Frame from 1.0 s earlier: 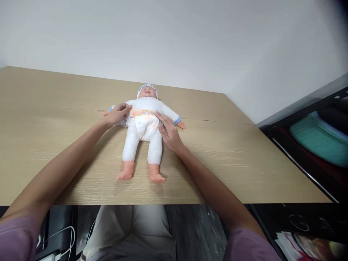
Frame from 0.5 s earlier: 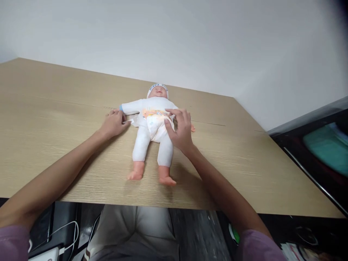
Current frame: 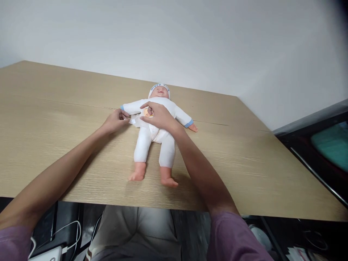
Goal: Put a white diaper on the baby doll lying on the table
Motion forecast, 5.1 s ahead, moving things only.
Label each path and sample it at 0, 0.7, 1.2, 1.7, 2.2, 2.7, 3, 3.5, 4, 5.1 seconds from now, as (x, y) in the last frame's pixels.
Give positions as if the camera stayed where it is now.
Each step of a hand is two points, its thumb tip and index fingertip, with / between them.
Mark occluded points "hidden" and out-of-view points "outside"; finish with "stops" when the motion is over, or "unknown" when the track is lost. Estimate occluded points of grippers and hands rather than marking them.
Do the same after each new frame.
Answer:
left hand: (131, 121)/(127, 117) (149, 102)/(146, 102) (148, 112)/(144, 109) (150, 111)/(143, 110) (150, 141)/(150, 141) (157, 141)/(147, 139) (155, 139)/(150, 140) (155, 139)/(150, 140) (153, 141)/(149, 134) (156, 138)/(151, 137)
right hand: (142, 117)/(141, 110) (145, 113)/(142, 98) (148, 111)/(144, 100) (154, 112)/(147, 102) (162, 148)/(158, 147) (160, 142)/(161, 142) (161, 145)/(158, 142) (160, 149)/(158, 140) (161, 144)/(166, 138) (163, 141)/(165, 139)

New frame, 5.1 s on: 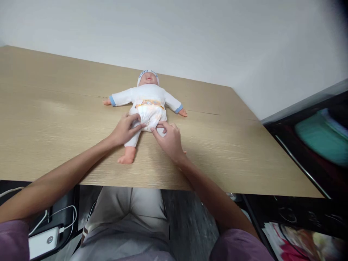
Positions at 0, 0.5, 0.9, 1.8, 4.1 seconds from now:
baby doll in white outfit: (148, 99) (148, 99) (148, 99) (148, 100) (130, 251)
white diaper with orange waistband: (150, 115) (147, 116) (147, 118) (148, 116) outside
left hand: (145, 125)/(140, 125) (144, 126)/(132, 117) unknown
right hand: (152, 128)/(154, 127) (152, 128)/(155, 128) (151, 131)/(152, 129) (153, 127)/(156, 128) (151, 214)/(145, 202)

